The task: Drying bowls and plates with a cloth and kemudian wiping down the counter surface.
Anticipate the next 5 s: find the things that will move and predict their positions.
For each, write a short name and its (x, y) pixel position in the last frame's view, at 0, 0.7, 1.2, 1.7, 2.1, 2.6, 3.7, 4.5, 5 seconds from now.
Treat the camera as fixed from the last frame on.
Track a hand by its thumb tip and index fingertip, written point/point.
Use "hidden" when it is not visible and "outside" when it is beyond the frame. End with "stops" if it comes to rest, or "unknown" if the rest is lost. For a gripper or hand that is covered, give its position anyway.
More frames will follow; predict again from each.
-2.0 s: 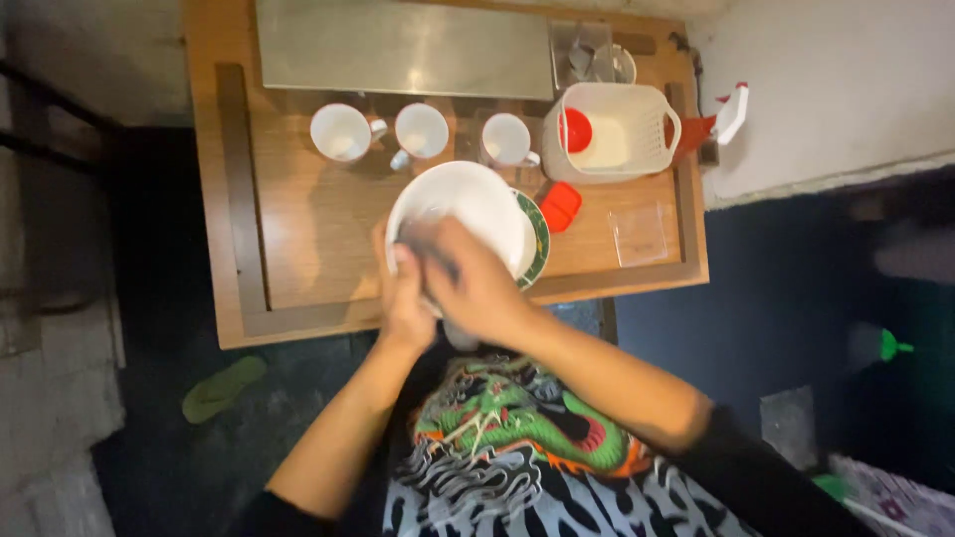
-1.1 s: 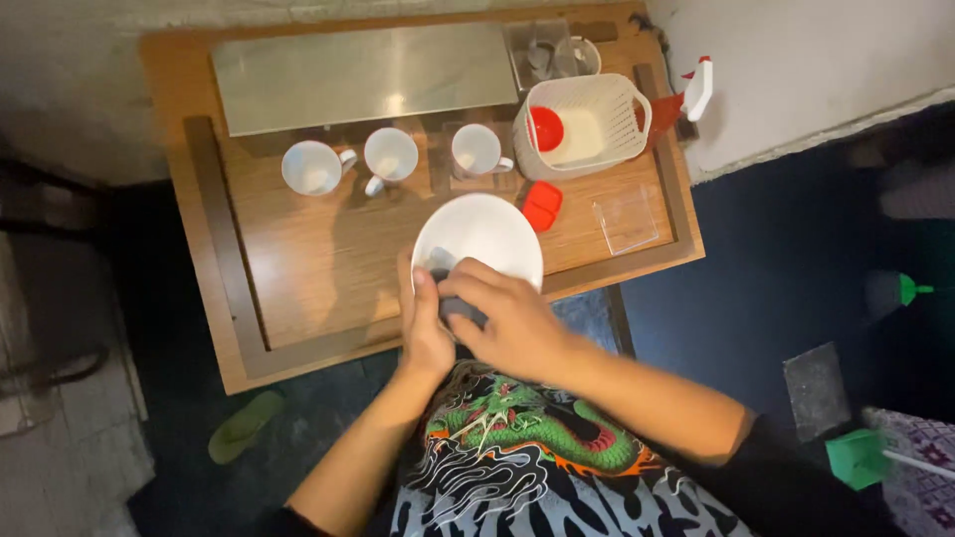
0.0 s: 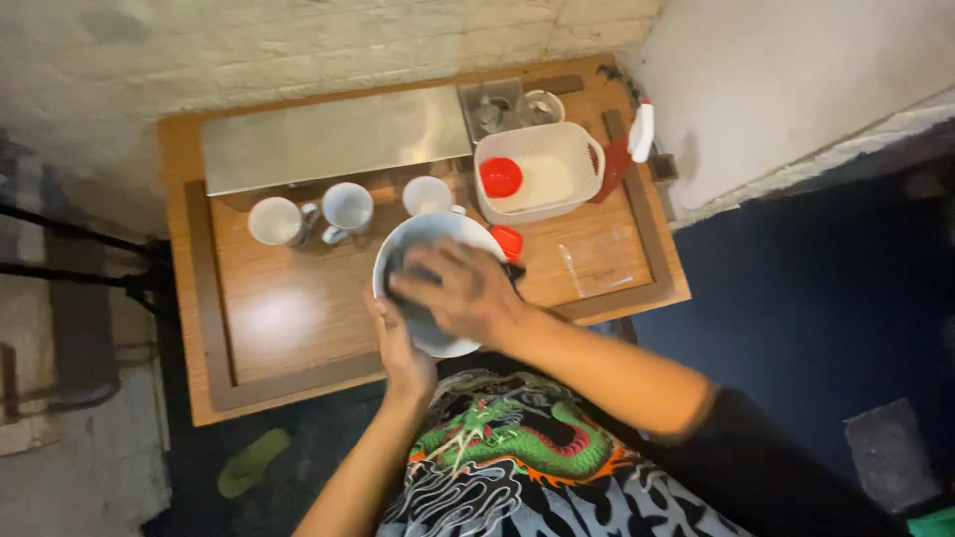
white bowl with rooster print: (440, 283) (435, 250) (456, 291) (454, 333) (395, 332) (306, 295) (399, 301) (352, 315) (398, 304)
gray and yellow cloth: (418, 280) (536, 275) (535, 283) (451, 275) (377, 265) (383, 328) (446, 284) (392, 288) (455, 265)
left hand: (371, 301)/(387, 265) (369, 288)/(387, 238) (418, 271)/(408, 265) (450, 288)/(436, 259) (403, 287)/(405, 274) (375, 270)/(386, 251) (454, 284)/(442, 248) (365, 294)/(375, 266) (452, 287)/(440, 265)
right hand: (425, 309)/(403, 291) (535, 220)/(514, 199) (522, 319)/(503, 252) (436, 297)/(421, 275) (369, 283)/(347, 271) (364, 288)/(348, 270) (455, 295)/(423, 267) (389, 294)/(364, 264) (446, 290)/(427, 260)

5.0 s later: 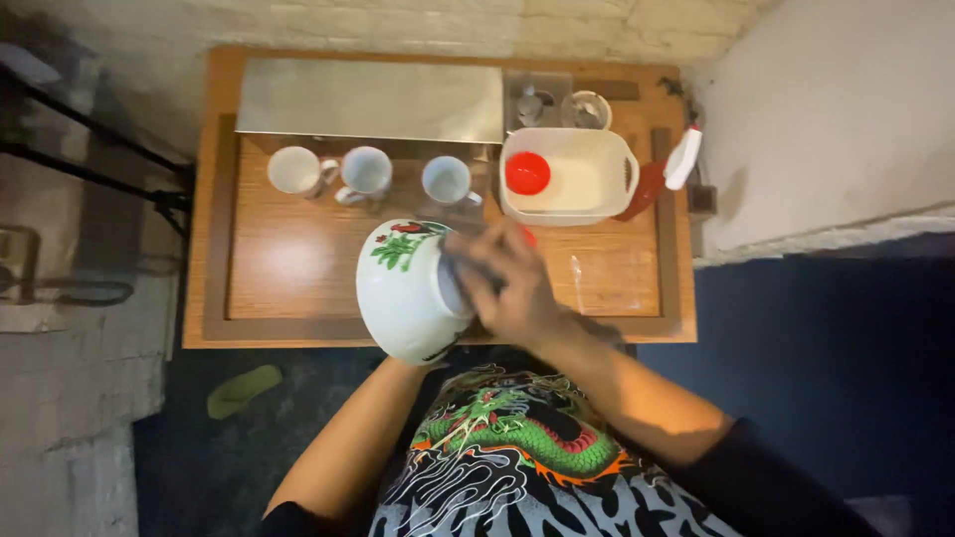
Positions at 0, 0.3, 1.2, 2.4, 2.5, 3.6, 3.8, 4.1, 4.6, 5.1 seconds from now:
white bowl with rooster print: (413, 291) (457, 292) (424, 330) (414, 279) (417, 281) (434, 284) (416, 286) (394, 295) stops
gray and yellow cloth: (470, 268) (520, 290) (498, 275) (491, 303) (489, 303) (525, 325) (525, 337) (411, 309) (289, 323) (262, 285)
left hand: (468, 286)/(461, 261) (519, 287)/(507, 266) (478, 329)/(481, 302) (368, 271)/(363, 285) (371, 274)/(367, 285) (385, 287)/(379, 298) (378, 291)/(369, 307) (377, 326)/(400, 312) (285, 356)/(273, 315) (249, 325)/(231, 250)
right hand: (456, 291)/(444, 259) (509, 305)/(504, 273) (491, 287)/(485, 265) (458, 283)/(465, 280) (458, 284)/(464, 280) (477, 286)/(492, 283) (481, 296)/(496, 299) (388, 329)/(410, 281) (313, 310)/(325, 300) (282, 306)/(280, 289)

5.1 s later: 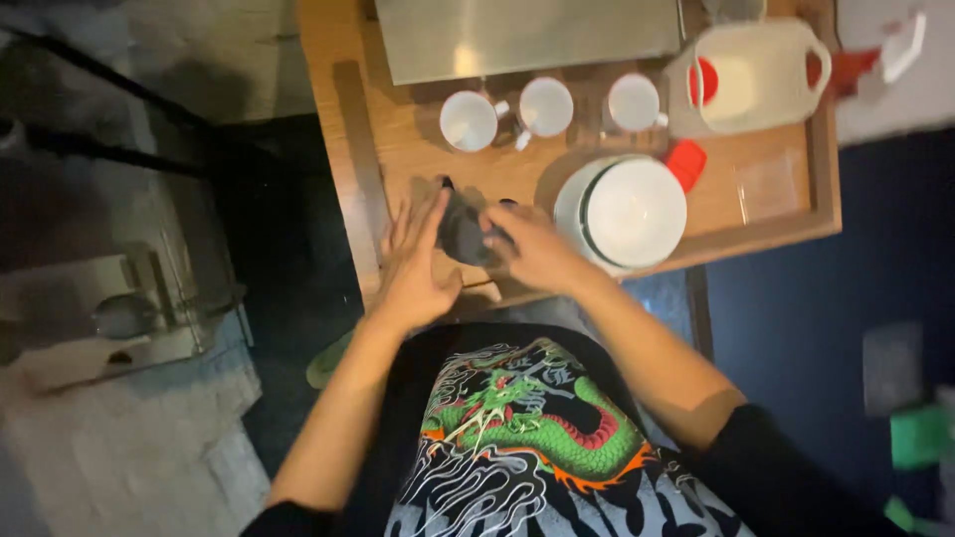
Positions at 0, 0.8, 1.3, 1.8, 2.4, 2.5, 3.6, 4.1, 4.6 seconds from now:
gray and yellow cloth: (467, 228) (460, 249) (474, 173) (470, 270) (409, 279) (408, 291) (421, 293) (448, 302) (583, 278)
left hand: (457, 274)/(433, 193) (439, 309)/(437, 269) (460, 231)/(461, 188) (454, 326)/(462, 298) (405, 314)/(409, 298) (407, 334)/(412, 302) (412, 321)/(414, 304) (432, 337)/(443, 320) (572, 319)/(583, 278)
right hand: (491, 248)/(488, 230) (443, 295)/(457, 256) (460, 209)/(481, 174) (482, 305)/(490, 274) (437, 312)/(430, 283) (439, 319)/(427, 285) (456, 312)/(443, 286) (479, 329)/(457, 302) (614, 301)/(604, 268)

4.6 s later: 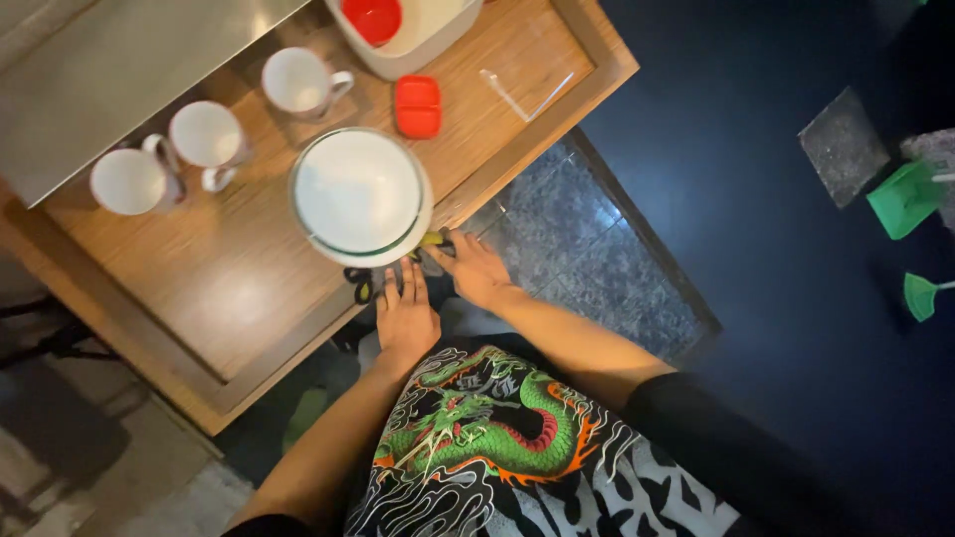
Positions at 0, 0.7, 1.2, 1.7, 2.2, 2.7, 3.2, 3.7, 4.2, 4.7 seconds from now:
gray and yellow cloth: (410, 265) (483, 144) (485, 157) (399, 183) (487, 141) (386, 224) (444, 200) (522, 153) (450, 218) (306, 325)
clear square plastic lid: (528, 70) (528, 70) (511, 47) (476, 82) stops
left hand: (428, 312)/(414, 264) (496, 194)/(469, 155) (477, 200)/(461, 166) (437, 216)/(396, 197) (522, 173)/(493, 144) (421, 241)/(378, 232) (473, 223)/(440, 200) (535, 180)/(529, 156) (447, 243)/(443, 220) (327, 349)/(308, 335)
right hand: (458, 273)/(424, 244) (522, 156)/(502, 127) (502, 112)/(496, 76) (435, 205)/(405, 186) (535, 155)/(505, 138) (425, 242)/(402, 222) (491, 211)/(461, 194) (567, 171)/(549, 162) (495, 222)/(461, 211) (359, 307)/(312, 314)

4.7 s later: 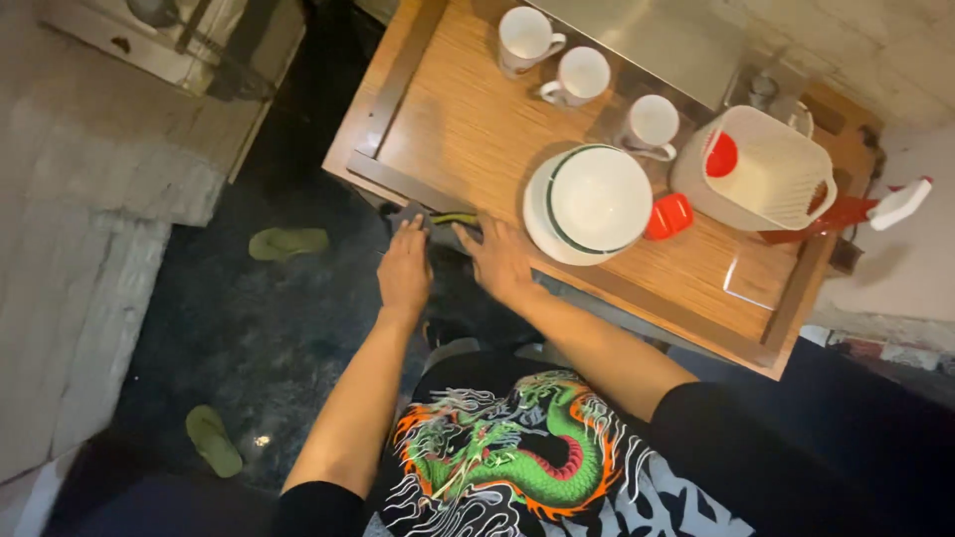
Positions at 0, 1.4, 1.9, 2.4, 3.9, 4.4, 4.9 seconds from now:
gray and yellow cloth: (437, 227) (403, 105) (353, 174) (377, 132) (359, 190) (471, 238) (426, 191)
left hand: (421, 255)/(426, 233) (405, 153)/(408, 104) (351, 202)/(353, 175) (381, 170)/(375, 135) (345, 234)/(349, 212) (345, 301)/(349, 290) (374, 158)/(355, 143)
right hand: (476, 264)/(454, 228) (413, 109)/(432, 82) (386, 182)/(375, 153) (396, 160)/(418, 132) (415, 222)/(401, 190) (496, 227)/(518, 219) (412, 191)/(418, 152)

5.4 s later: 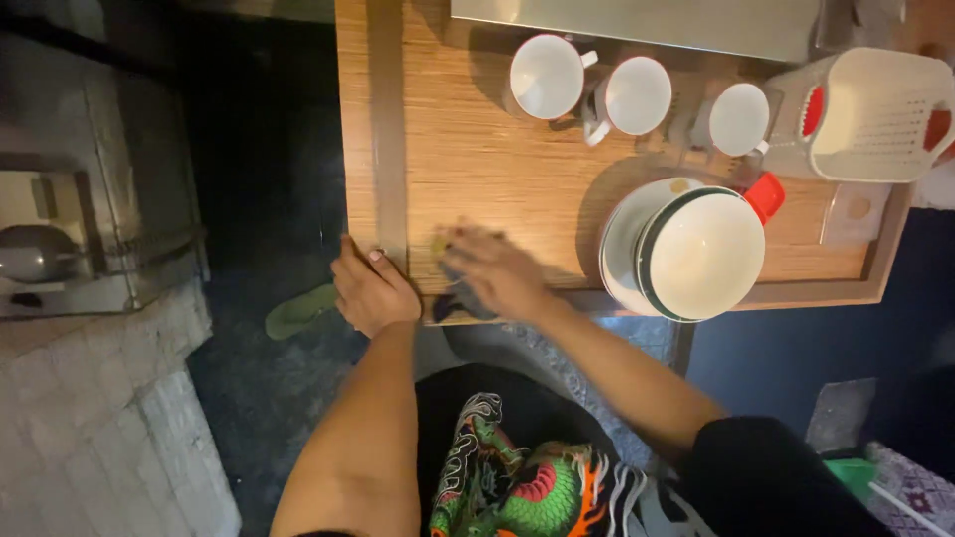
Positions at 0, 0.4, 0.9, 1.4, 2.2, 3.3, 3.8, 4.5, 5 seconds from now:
gray and yellow cloth: (466, 276) (432, 230) (441, 233) (431, 153) (448, 145) (509, 183) (520, 154) (533, 158) (500, 202)
white mug with red rim: (546, 78) (546, 78) (546, 78) (546, 78) (546, 78) (546, 78) (540, 79) (520, 92) (508, 111)
left hand: (374, 254)/(344, 238) (374, 255)/(343, 239) (373, 259)/(341, 243) (371, 263)/(337, 247) (370, 263)/(337, 246) (368, 267)/(334, 252) stops
right hand: (460, 275)/(438, 250) (425, 241)/(423, 193) (457, 240)/(448, 197) (431, 170)/(410, 123) (438, 156)/(460, 103) (495, 193)/(516, 143) (522, 138)/(552, 128) (508, 198)/(541, 144) (498, 224)/(518, 203)

